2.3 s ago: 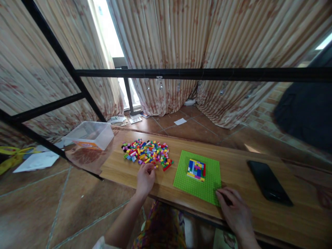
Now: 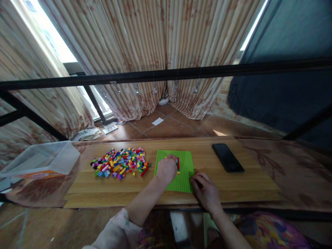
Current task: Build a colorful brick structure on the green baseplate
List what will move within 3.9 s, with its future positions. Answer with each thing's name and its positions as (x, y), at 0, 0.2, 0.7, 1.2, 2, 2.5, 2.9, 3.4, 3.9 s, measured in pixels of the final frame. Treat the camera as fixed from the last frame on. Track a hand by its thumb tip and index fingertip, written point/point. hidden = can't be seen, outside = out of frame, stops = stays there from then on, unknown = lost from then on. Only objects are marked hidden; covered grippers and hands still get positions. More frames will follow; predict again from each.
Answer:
left hand: (174, 164)/(175, 163) (174, 163)/(175, 164) (173, 165)/(176, 164) (175, 163)/(176, 163) (175, 163)/(175, 165) (174, 166)/(175, 167) (174, 167)/(175, 167) (160, 174)/(163, 168) (142, 176)/(142, 176)

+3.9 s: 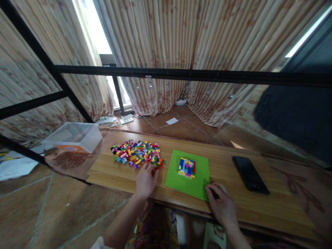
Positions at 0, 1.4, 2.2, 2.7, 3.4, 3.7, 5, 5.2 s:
long red brick: (158, 167) (184, 167) (182, 170) (182, 170) (184, 171) (184, 171) (153, 169) (153, 169)
left hand: (156, 170)/(156, 170) (179, 166)/(181, 167) (179, 171)/(181, 169) (177, 169)/(180, 168) (179, 169)/(181, 170) (179, 169)/(182, 170) (148, 167)/(151, 167) (150, 165)/(153, 164)

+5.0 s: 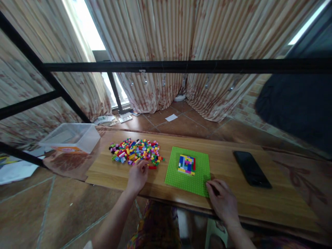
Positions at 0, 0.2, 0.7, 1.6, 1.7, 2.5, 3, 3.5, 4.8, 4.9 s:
left hand: (147, 166)/(150, 165) (149, 163)/(152, 162) (160, 159)/(161, 159) (179, 166)/(181, 161) (179, 165)/(181, 161) (180, 162)/(180, 160) (172, 164)/(175, 163) (129, 169)/(130, 167) (108, 155)/(109, 152) (108, 155)/(109, 152)
right hand: (208, 185)/(207, 184) (208, 186)/(207, 184) (208, 185)/(207, 184) (209, 184)/(207, 183) (209, 184)/(207, 183) (209, 184)/(207, 183) (208, 184)/(207, 183) (205, 184)/(203, 182) (158, 180)/(155, 175) (152, 173)/(149, 170)

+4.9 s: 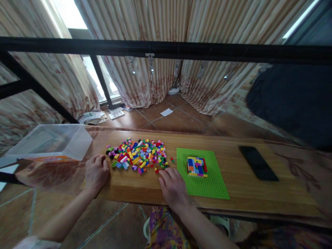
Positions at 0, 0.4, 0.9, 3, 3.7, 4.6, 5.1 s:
long red brick: (157, 172) (158, 174) (183, 184) (218, 172) (206, 169) (201, 172) (201, 172)
right hand: (162, 178)/(158, 175) (160, 174)/(158, 176) (182, 188)/(179, 187) (215, 170)/(210, 169) (205, 169)/(203, 167) (214, 167)/(208, 169) (203, 187)/(197, 186)

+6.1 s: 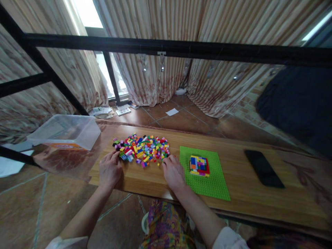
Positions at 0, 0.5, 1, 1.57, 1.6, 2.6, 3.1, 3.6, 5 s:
small lime brick: (163, 162) (178, 168) (213, 166) (206, 164) (206, 164) (205, 162) (202, 163) stops
right hand: (165, 163)/(162, 164) (178, 169)/(174, 170) (213, 168)/(210, 167) (206, 165)/(203, 165) (207, 165)/(203, 165) (202, 162)/(204, 159) (213, 161)/(212, 160) (176, 171)/(172, 170) (163, 164)/(161, 162)

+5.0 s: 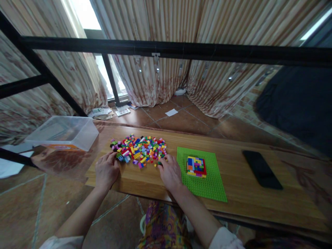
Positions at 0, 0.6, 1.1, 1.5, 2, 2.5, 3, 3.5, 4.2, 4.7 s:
small green brick: (159, 163) (160, 165) (185, 171) (203, 169) (200, 166) (198, 167) (196, 166) hidden hidden hidden
right hand: (160, 165)/(157, 163) (161, 166)/(158, 168) (186, 175)/(182, 170) (207, 172)/(203, 170) (203, 167)/(201, 168) (201, 167)/(198, 166) (197, 168)/(196, 166) stops

